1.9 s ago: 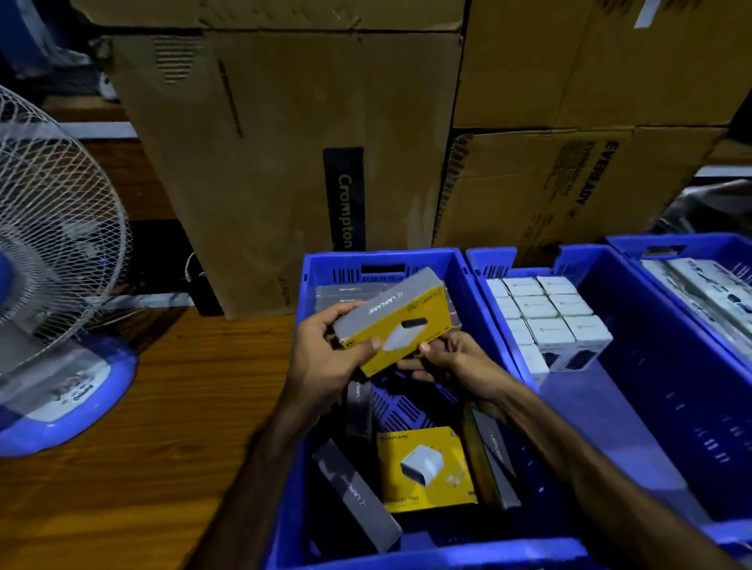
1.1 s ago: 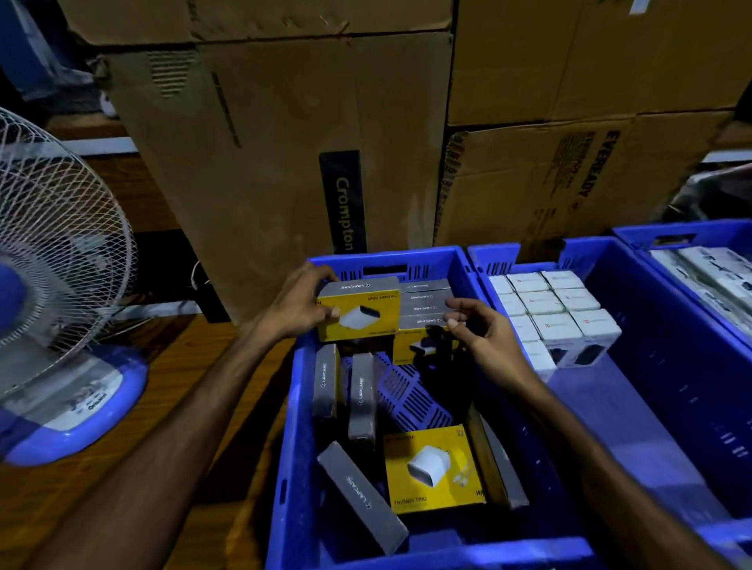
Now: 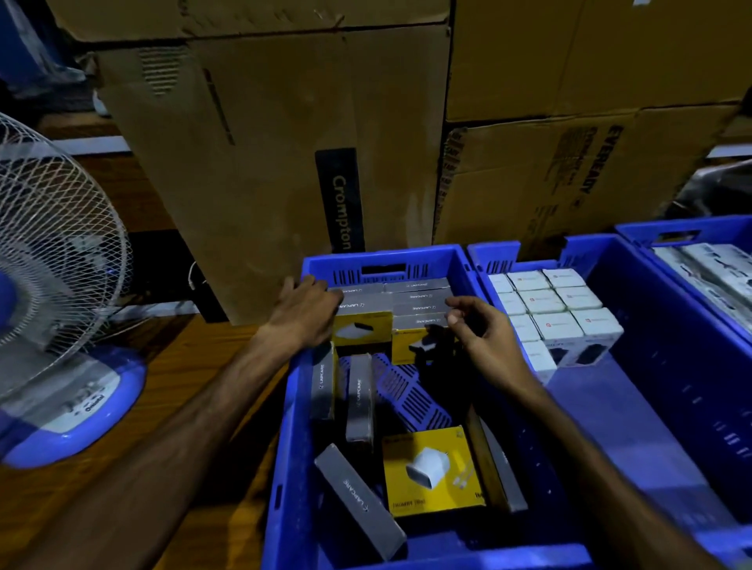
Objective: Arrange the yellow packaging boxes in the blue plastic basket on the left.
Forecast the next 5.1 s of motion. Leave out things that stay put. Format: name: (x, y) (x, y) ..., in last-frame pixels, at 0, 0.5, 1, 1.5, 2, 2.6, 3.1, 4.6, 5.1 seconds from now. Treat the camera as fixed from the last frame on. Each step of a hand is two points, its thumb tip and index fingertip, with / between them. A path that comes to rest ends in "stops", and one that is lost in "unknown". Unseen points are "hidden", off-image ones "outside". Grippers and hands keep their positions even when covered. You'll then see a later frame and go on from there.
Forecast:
yellow and grey charger box: (361, 319) (367, 328) (369, 334) (352, 344) stops
yellow and grey charger box: (360, 401) (360, 401) (360, 401) (367, 393) (399, 361) (402, 315) (429, 353) stops
yellow and grey charger box: (323, 383) (323, 383) (323, 383) (323, 383) (323, 383) (323, 383) (323, 383) (351, 361) (310, 390)
left hand: (333, 317)/(335, 303) (350, 327)/(349, 317) (352, 343)/(353, 334) (377, 391)/(359, 365) (381, 360)/(381, 330) (384, 304)/(392, 309) (416, 356)/(417, 320) (350, 389)/(327, 362) (356, 405)/(332, 383)
right hand: (456, 317)/(449, 304) (482, 308)/(474, 304) (490, 307)/(480, 303) (490, 307)/(481, 305) (438, 340)/(437, 324) (398, 371)/(418, 338) (494, 326)/(507, 305) (453, 330)/(448, 314) (412, 375)/(405, 369)

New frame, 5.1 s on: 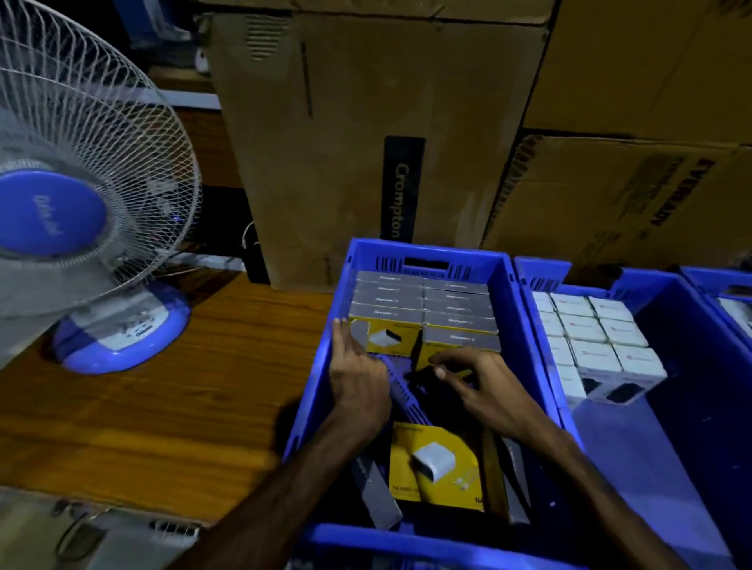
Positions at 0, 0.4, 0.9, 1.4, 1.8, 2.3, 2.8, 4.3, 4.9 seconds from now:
yellow and grey charger box: (358, 341) (377, 348) (413, 362) (402, 327) (392, 333) (400, 322) (401, 325) (388, 339) (388, 339)
yellow and grey charger box: (508, 476) (508, 476) (508, 476) (508, 476) (508, 476) (508, 476) (508, 476) (514, 467) (489, 452)
left hand: (376, 385)/(356, 360) (379, 347)/(364, 311) (378, 364)/(381, 333) (392, 327)/(390, 316) (383, 331)/(392, 301) (384, 312)/(392, 293) (379, 322)/(392, 301) (543, 460)/(500, 416) (493, 446)/(467, 423)
right hand: (437, 367)/(431, 361) (452, 364)/(444, 356) (451, 362)/(447, 344) (414, 398)/(430, 362) (505, 386)/(521, 341) (516, 394)/(527, 350) (519, 393)/(526, 350) (552, 401)/(549, 371) (566, 398)/(557, 377)

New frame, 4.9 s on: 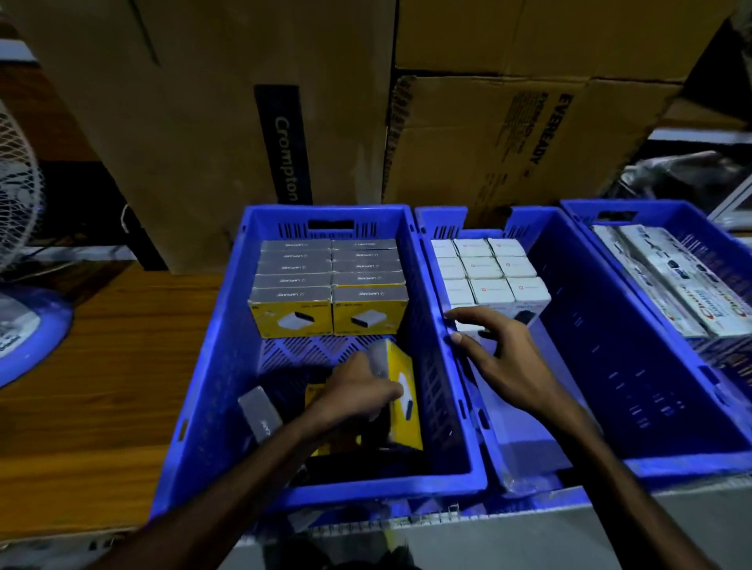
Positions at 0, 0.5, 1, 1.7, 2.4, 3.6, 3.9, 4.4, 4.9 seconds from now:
yellow and grey charger box: (395, 394) (372, 340) (368, 313) (382, 317) (377, 317) (362, 314) stops
yellow and grey charger box: (333, 423) (333, 423) (333, 423) (333, 423) (333, 423) (351, 384) (311, 344) (290, 300) (297, 317)
left hand: (400, 388)/(378, 372) (359, 345)/(375, 295) (359, 318)/(362, 291) (370, 323)/(375, 306) (372, 330)/(370, 299) (332, 404)/(333, 363) (278, 363)/(287, 328) (272, 309)/(269, 273) (269, 303)/(274, 284)
right hand: (454, 331)/(447, 313) (404, 344)/(404, 307) (427, 321)/(436, 280) (433, 324)/(434, 320) (432, 324)/(435, 325) (372, 392)/(381, 335) (334, 358)/(343, 317) (316, 301)/(320, 271) (328, 365)/(325, 324)

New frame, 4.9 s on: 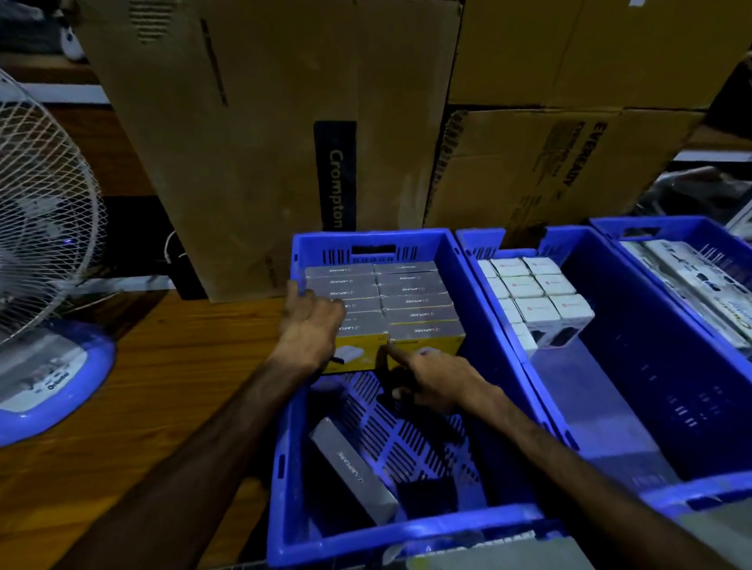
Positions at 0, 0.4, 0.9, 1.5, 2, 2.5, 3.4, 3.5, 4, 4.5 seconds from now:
yellow and grey charger box: (354, 471) (354, 471) (343, 459) (386, 363) (411, 360) (420, 355) (433, 358) stops
left hand: (329, 330)/(332, 311) (333, 353)/(328, 323) (345, 349)/(335, 335) (374, 397)/(358, 351) (378, 362)/(357, 295) (404, 358)/(391, 333) (395, 377)/(397, 336) (396, 380)/(397, 340) (420, 378)/(398, 328) (425, 406)/(413, 393)
right hand: (395, 391)/(386, 349) (389, 418)/(379, 400) (329, 501)/(345, 431) (403, 358)/(407, 365) (424, 356)/(415, 315) (467, 340)/(471, 302) (486, 355)/(505, 315) (487, 358)/(506, 316) (527, 382)/(516, 355) (604, 461)/(583, 409)

